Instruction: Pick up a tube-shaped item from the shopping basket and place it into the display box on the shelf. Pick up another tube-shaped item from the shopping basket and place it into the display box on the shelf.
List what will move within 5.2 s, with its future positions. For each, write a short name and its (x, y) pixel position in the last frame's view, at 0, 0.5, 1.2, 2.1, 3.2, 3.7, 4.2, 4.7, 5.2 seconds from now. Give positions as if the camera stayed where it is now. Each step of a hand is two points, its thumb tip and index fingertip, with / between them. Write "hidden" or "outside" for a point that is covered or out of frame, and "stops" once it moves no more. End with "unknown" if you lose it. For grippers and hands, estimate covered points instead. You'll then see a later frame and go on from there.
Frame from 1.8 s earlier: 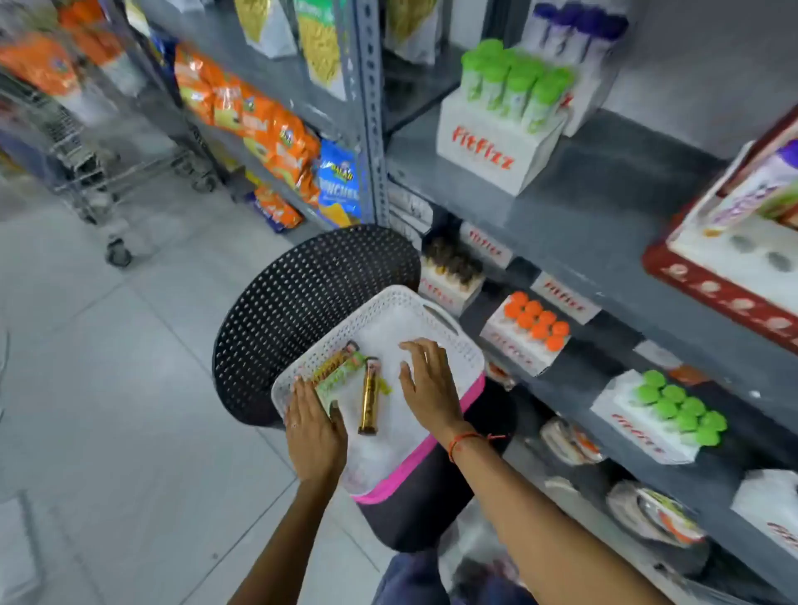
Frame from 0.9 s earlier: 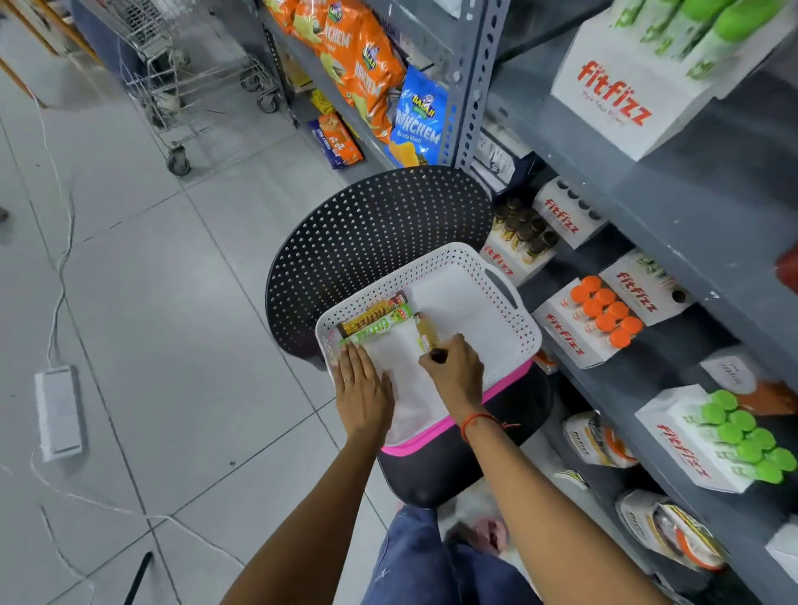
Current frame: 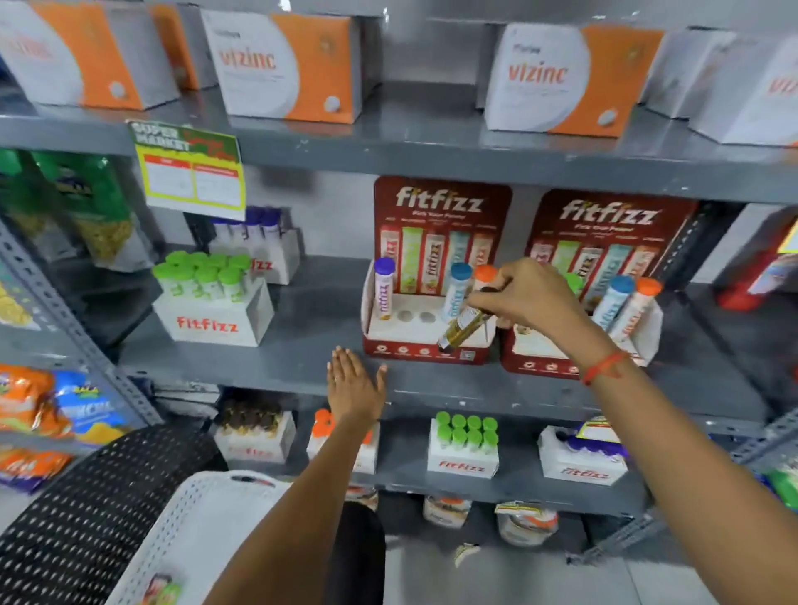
gold tube with black cap: (464, 328) (437, 287) (426, 283) hidden hidden hidden (428, 297) stops
green tube with green cap: (170, 595) (170, 595) (170, 595) (170, 595) (166, 552) outside (320, 417) (419, 284) (417, 286)
left hand: (381, 366)/(343, 348) (384, 369)/(345, 347) (387, 369)/(347, 346) (377, 365)/(343, 346) outside outside (272, 435)/(249, 417) (365, 366)/(335, 345) (368, 370)/(338, 344)
right hand: (466, 296)/(497, 307) (445, 262)/(441, 257) (429, 265)/(423, 247) (396, 269)/(398, 250) outside outside/(148, 599) (323, 419)/(312, 405) (426, 266)/(432, 256) (415, 260)/(418, 253)

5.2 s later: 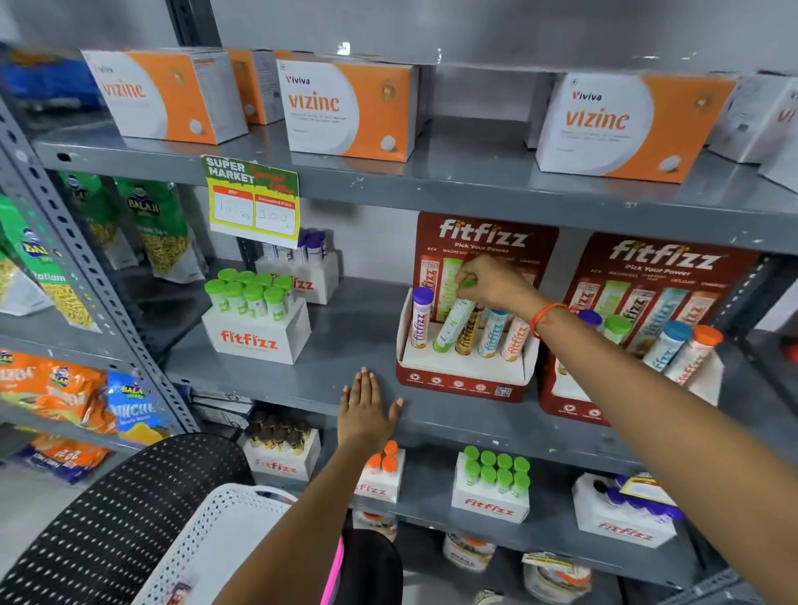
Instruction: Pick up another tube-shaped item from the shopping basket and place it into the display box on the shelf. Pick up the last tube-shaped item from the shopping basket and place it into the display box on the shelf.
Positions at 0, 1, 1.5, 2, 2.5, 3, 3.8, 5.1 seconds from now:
green tube with green cap: (456, 318) (445, 317) (447, 318) (445, 322) (430, 324) stops
gold tube with black cap: (178, 595) (178, 595) (178, 595) (178, 595) (178, 595) (178, 595) outside (617, 389)
left hand: (400, 398)/(371, 369) (401, 399)/(371, 370) (401, 399)/(372, 369) (399, 406)/(369, 377) (359, 436)/(330, 411) (190, 591)/(170, 587) outside (470, 423)/(426, 395)
right hand: (456, 292)/(459, 285) (466, 281)/(435, 263) (456, 278)/(436, 260) (452, 291)/(431, 273) (357, 344)/(347, 332) (225, 522)/(220, 515) outside (627, 369)/(634, 354)

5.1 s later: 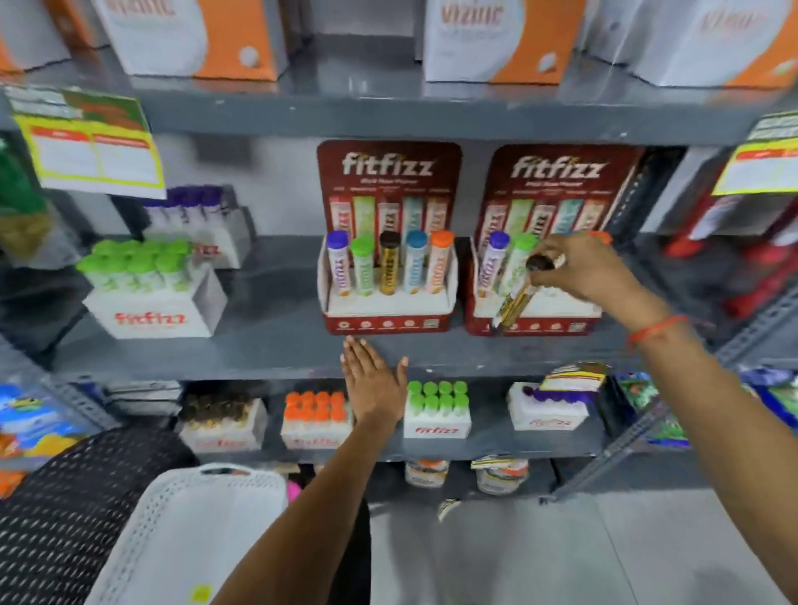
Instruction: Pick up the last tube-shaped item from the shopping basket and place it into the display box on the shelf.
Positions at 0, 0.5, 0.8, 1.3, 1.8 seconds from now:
gold tube with black cap: (520, 296) (558, 260) (556, 253) (556, 258) (554, 262)
right hand: (531, 278)/(537, 263) (563, 231)/(559, 231) (566, 239)/(564, 228) (565, 250)/(546, 234) (570, 245)/(533, 225)

